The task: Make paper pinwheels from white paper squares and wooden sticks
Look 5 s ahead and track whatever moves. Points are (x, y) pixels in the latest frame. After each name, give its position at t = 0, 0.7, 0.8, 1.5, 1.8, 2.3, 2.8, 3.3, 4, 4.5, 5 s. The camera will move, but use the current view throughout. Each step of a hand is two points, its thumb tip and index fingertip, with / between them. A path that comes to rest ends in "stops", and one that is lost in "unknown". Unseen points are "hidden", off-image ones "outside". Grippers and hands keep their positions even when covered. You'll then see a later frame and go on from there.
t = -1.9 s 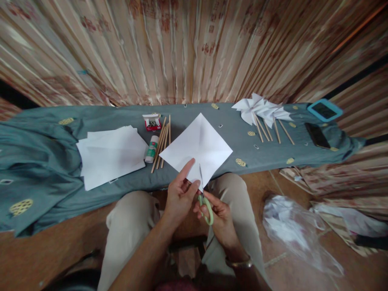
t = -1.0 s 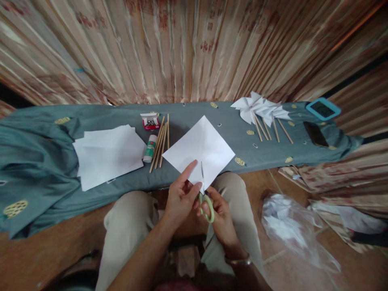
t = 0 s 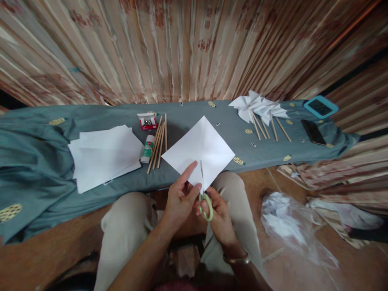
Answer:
white paper square: (201, 154) (201, 153) (201, 154) (199, 155) (180, 149) (191, 180) (191, 158) (159, 113) (144, 122) (150, 123) (152, 123)
scissors with light green handles: (203, 192) (203, 192) (203, 192) (200, 198) (199, 220) (251, 175) (241, 148) (208, 141) (181, 172) (181, 168) (180, 168)
left hand: (204, 184)/(194, 163) (204, 183)/(195, 163) (205, 183)/(195, 163) (203, 182)/(193, 162) (185, 171)/(178, 156) (178, 196)/(176, 183) (171, 193)/(149, 160) (165, 128)/(151, 120) (156, 135)/(149, 133) (161, 137)/(154, 134) (161, 137)/(155, 136)
right hand: (201, 201)/(197, 192) (201, 200)/(196, 192) (202, 200)/(196, 192) (197, 204)/(192, 194) (199, 232)/(186, 220) (231, 192)/(236, 169) (219, 161)/(224, 150) (196, 150)/(194, 142) (180, 183)/(171, 179) (180, 180)/(170, 175) (178, 181)/(169, 175)

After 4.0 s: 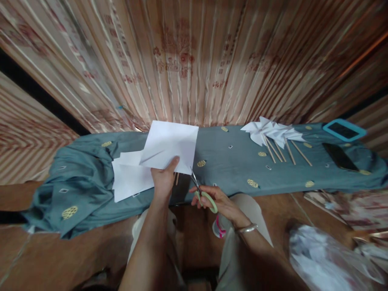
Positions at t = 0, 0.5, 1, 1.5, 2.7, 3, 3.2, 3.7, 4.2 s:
white paper square: (172, 146) (176, 147) (177, 147) (178, 146) stops
left hand: (180, 156)/(174, 155) (184, 158)/(178, 155) (184, 158)/(179, 157) (185, 160)/(181, 159) (188, 165)/(186, 163) stops

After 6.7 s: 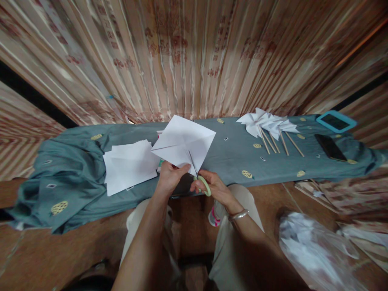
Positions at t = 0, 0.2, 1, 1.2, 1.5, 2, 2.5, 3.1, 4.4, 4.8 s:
scissors with light green handles: (198, 175) (199, 174) (200, 175) (200, 175) (200, 175) (199, 175) (199, 174) (200, 175) (199, 177) (227, 164)
right hand: (192, 184)/(194, 184) (193, 183)/(192, 183) (195, 184)/(193, 186) (194, 185)/(194, 186) (194, 185)/(194, 187) (192, 187)/(197, 188) (192, 186)/(198, 187) (193, 186)/(199, 188) (195, 187)/(190, 184) (223, 166)/(214, 165)

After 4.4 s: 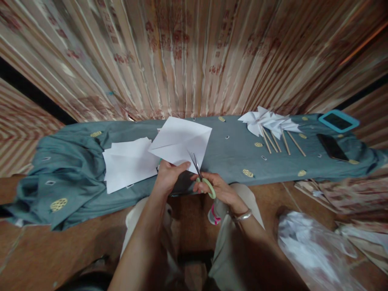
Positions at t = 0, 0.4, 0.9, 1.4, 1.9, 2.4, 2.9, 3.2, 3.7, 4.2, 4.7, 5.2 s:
white paper square: (182, 142) (180, 142) (205, 162) (202, 147) (167, 139) (179, 139) stops
scissors with light green handles: (200, 175) (228, 163) (234, 156) (227, 153) (204, 173) (202, 177) (204, 177) (204, 178) (203, 178) (204, 178) (202, 178) (200, 177)
left hand: (192, 163)/(186, 157) (188, 165)/(182, 157) (196, 175)/(195, 173) (207, 165)/(203, 159) (176, 150)/(169, 144) (184, 155)/(178, 147) (184, 156)/(176, 144) (185, 156)/(176, 144) (183, 155)/(176, 143) (185, 156)/(177, 144) (187, 158)/(181, 151) (184, 158)/(180, 153)
right hand: (196, 185)/(191, 183) (225, 164)/(215, 164) (223, 162)/(223, 157) (214, 155)/(215, 154) (203, 178)/(193, 177) (203, 188)/(193, 185) (204, 189)/(194, 184) (203, 189)/(194, 184) (201, 190)/(195, 186) (201, 190)/(194, 186) (200, 190)/(194, 186) (197, 189)/(191, 185)

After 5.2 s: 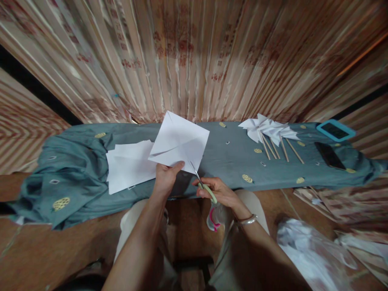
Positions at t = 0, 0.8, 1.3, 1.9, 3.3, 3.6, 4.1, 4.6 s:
white paper square: (181, 143) (180, 143) (179, 143) (178, 142) (187, 149) stops
left hand: (186, 161)/(182, 157) (186, 161)/(181, 160) (186, 161)/(181, 159) (185, 161)/(182, 156) (194, 166)/(188, 159) stops

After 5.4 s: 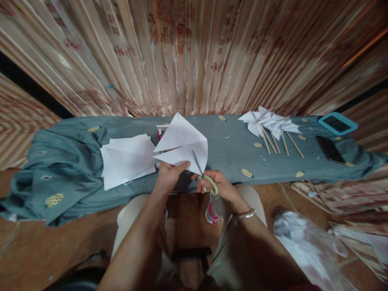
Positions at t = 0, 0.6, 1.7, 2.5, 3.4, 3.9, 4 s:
right hand: (198, 182)/(192, 182) (199, 181)/(193, 181) (192, 185)/(193, 178) (192, 184)/(193, 179) (191, 183)/(193, 173) unknown

